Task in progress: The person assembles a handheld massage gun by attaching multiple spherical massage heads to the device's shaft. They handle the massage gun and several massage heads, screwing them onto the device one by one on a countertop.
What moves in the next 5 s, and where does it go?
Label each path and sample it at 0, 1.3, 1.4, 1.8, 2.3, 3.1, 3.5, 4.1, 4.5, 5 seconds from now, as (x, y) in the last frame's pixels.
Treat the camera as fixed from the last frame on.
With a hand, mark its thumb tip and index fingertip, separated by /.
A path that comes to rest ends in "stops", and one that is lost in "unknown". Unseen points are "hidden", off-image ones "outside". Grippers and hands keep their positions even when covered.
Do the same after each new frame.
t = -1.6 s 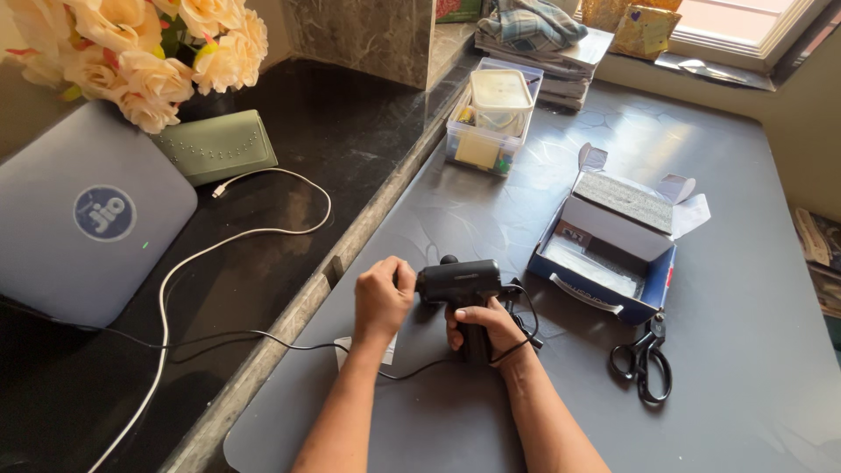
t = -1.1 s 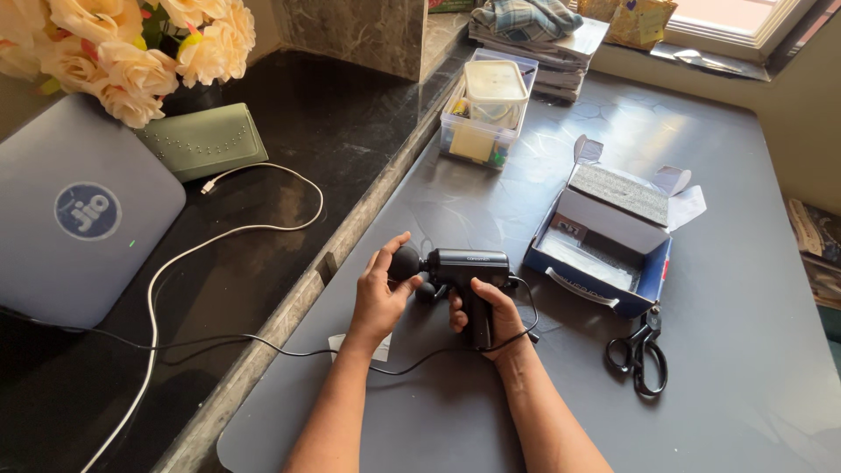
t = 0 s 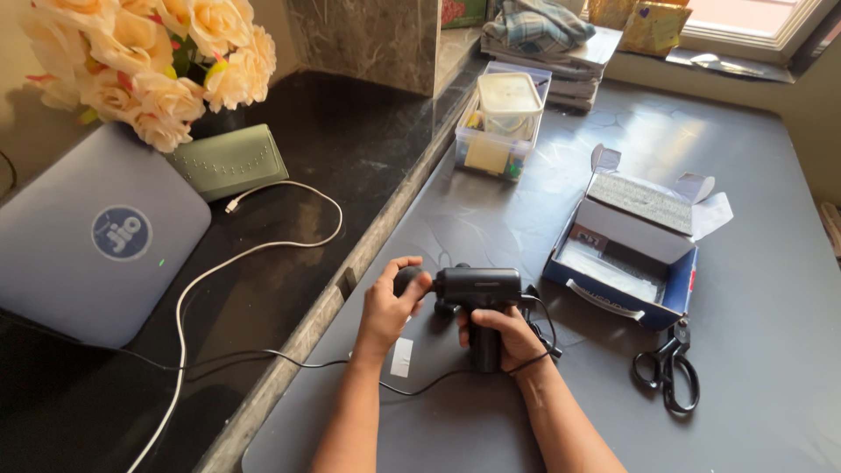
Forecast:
single-ball massage head: (410, 282) (415, 282) (415, 282) (411, 284) (418, 285) (424, 285) (419, 287) (425, 282) (407, 299) (426, 298)
left hand: (428, 278)/(421, 268) (430, 288)/(426, 262) (430, 284)/(425, 261) (426, 268)/(415, 270) (432, 287)/(429, 264) (443, 284)/(420, 266) (436, 280)/(418, 260) (436, 286)/(428, 256) (395, 260)/(406, 275) (450, 295)/(434, 267)
right hand: (478, 314)/(465, 303) (497, 296)/(468, 299) (493, 299)/(468, 302) (478, 327)/(469, 280) (486, 302)/(470, 307) (494, 306)/(475, 302) (488, 312)/(475, 308) (493, 304)/(477, 307) (468, 336)/(460, 325) (510, 296)/(471, 304)

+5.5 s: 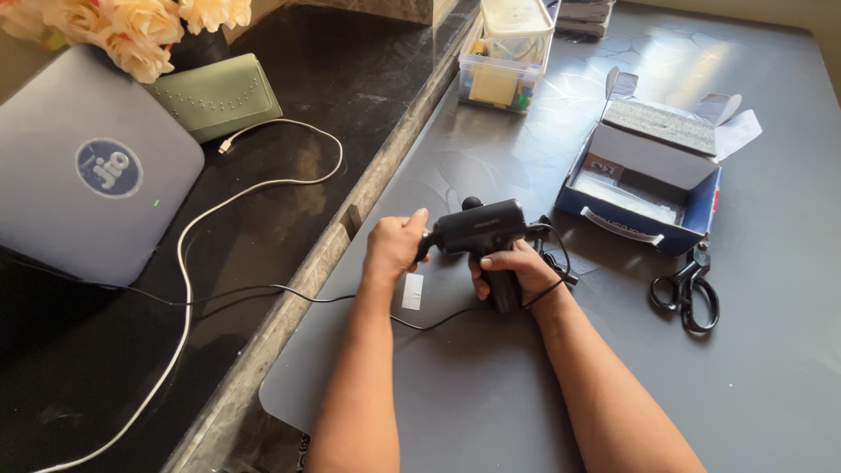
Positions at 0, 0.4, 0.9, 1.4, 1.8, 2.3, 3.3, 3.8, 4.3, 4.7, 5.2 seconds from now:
black massage gun: (488, 238) (500, 223) (497, 221) (498, 218) (496, 225) (502, 219) (495, 219) (488, 228) (502, 209) (497, 208) (504, 209)
single-ball massage head: (420, 246) (426, 214) (421, 211) (421, 211) (427, 216) (429, 206) (419, 215) (428, 229) (429, 203) (424, 207) (436, 205)
left hand: (424, 212)/(427, 241) (442, 229)/(433, 190) (437, 201)/(428, 200) (442, 198)/(424, 181) (435, 197)/(432, 200) (444, 212)/(430, 178) (432, 204)/(424, 185) (419, 199)/(433, 217) (445, 204)/(432, 182) (439, 198)/(427, 198) (452, 210)/(427, 171)
right hand: (485, 261)/(472, 253) (502, 222)/(482, 240) (499, 224)/(485, 236) (501, 226)/(482, 241) (493, 244)/(477, 247) (507, 219)/(486, 235) (497, 225)/(479, 232) (476, 256)/(472, 249) (529, 195)/(480, 212) (493, 221)/(483, 219) (500, 222)/(492, 213)

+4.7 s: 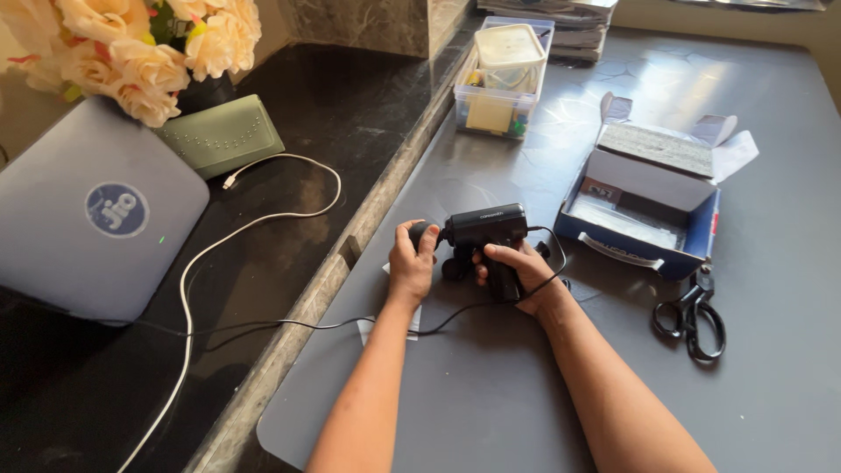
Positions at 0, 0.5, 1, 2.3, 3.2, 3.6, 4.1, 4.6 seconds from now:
black massage gun: (493, 235) (500, 235) (489, 243) (497, 242) (493, 248) (506, 237) (510, 234) (520, 231)
single-ball massage head: (422, 235) (432, 234) (426, 250) (417, 243) (420, 260) (428, 235) (395, 226) (401, 232)
left hand: (435, 226)/(425, 226) (446, 239)/(422, 201) (426, 219)/(434, 242) (444, 248)/(432, 250) (423, 220)/(435, 251) (444, 251)/(433, 216) (404, 223)/(392, 230) (420, 236)/(389, 212)
right hand: (488, 248)/(480, 246) (495, 249)/(489, 239) (488, 271)/(477, 253) (494, 265)/(481, 252) (497, 270)/(482, 255) (509, 249)/(489, 243) (514, 246)/(495, 239) (521, 240)/(501, 235)

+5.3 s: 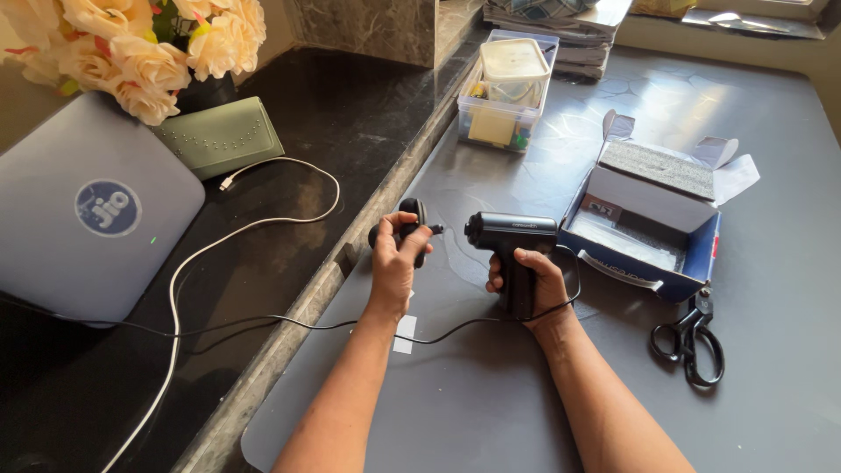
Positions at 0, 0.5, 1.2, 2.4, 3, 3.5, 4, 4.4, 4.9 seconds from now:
triple-ball massage head: (415, 230) (419, 240) (424, 240) (427, 236) (430, 240) (441, 226) (421, 243) stops
left hand: (426, 230)/(416, 220) (429, 232)/(415, 210) (437, 234)/(419, 205) (405, 218)/(429, 244) (433, 262)/(424, 203) (420, 251)/(435, 245) (446, 259)/(442, 226) (403, 220)/(426, 245) (416, 244)/(416, 211)
right hand: (522, 251)/(497, 247) (518, 253)/(495, 253) (517, 255)/(492, 255) (517, 257)/(493, 258) (519, 257)/(493, 262) (524, 252)/(499, 250) (510, 263)/(486, 260) stops

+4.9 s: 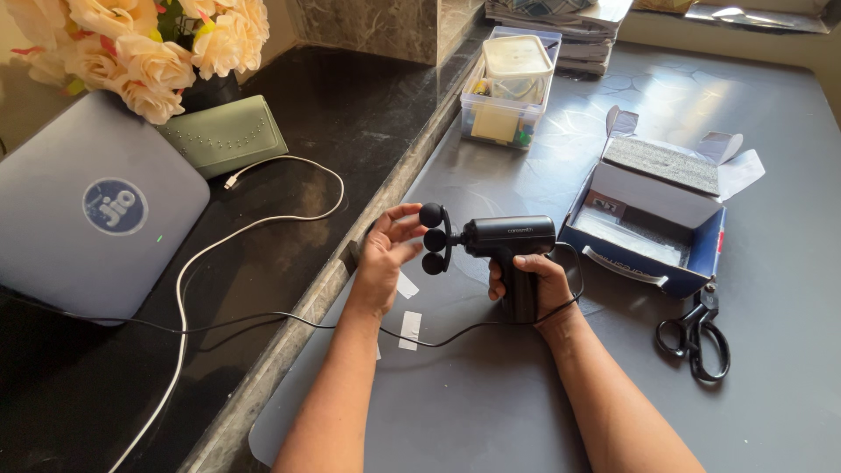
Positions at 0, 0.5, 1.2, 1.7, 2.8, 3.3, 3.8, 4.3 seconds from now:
left hand: (421, 241)/(422, 209) (400, 215)/(432, 232) (416, 223)/(424, 238) (411, 219)/(434, 230) (445, 258)/(432, 221) (416, 219)/(416, 238) (410, 220)/(432, 232) (423, 269)/(420, 185)

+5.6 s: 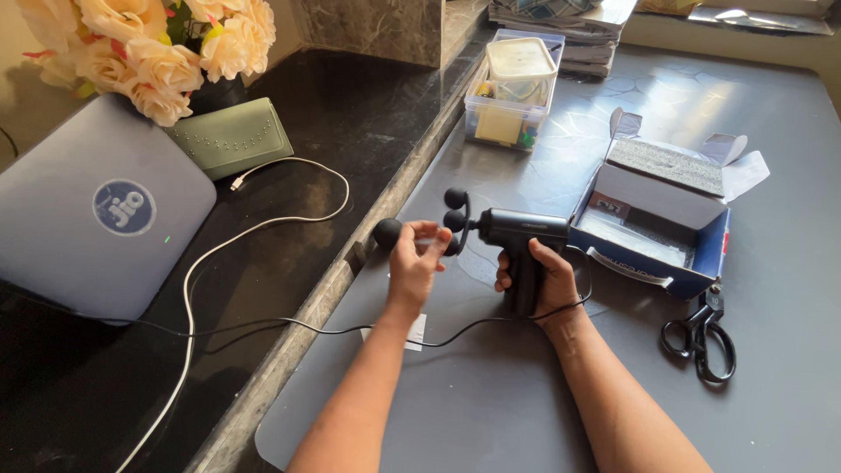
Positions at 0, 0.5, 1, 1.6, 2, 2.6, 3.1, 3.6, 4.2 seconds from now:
black massage gun: (524, 242) (513, 247) (515, 246) (516, 245) (518, 245) (514, 247) (511, 249) (508, 248) (516, 245)
triple-ball massage head: (456, 221) (442, 235) (443, 234) (447, 235) (448, 234) (442, 240) (439, 244) (435, 241) (443, 237)
left hand: (449, 232)/(438, 226) (449, 250)/(441, 220) (412, 222)/(431, 236) (438, 237)/(444, 216) (440, 263)/(442, 202) (452, 258)/(443, 212) (430, 229)/(423, 209) (451, 253)/(440, 220) (431, 226)/(444, 241)

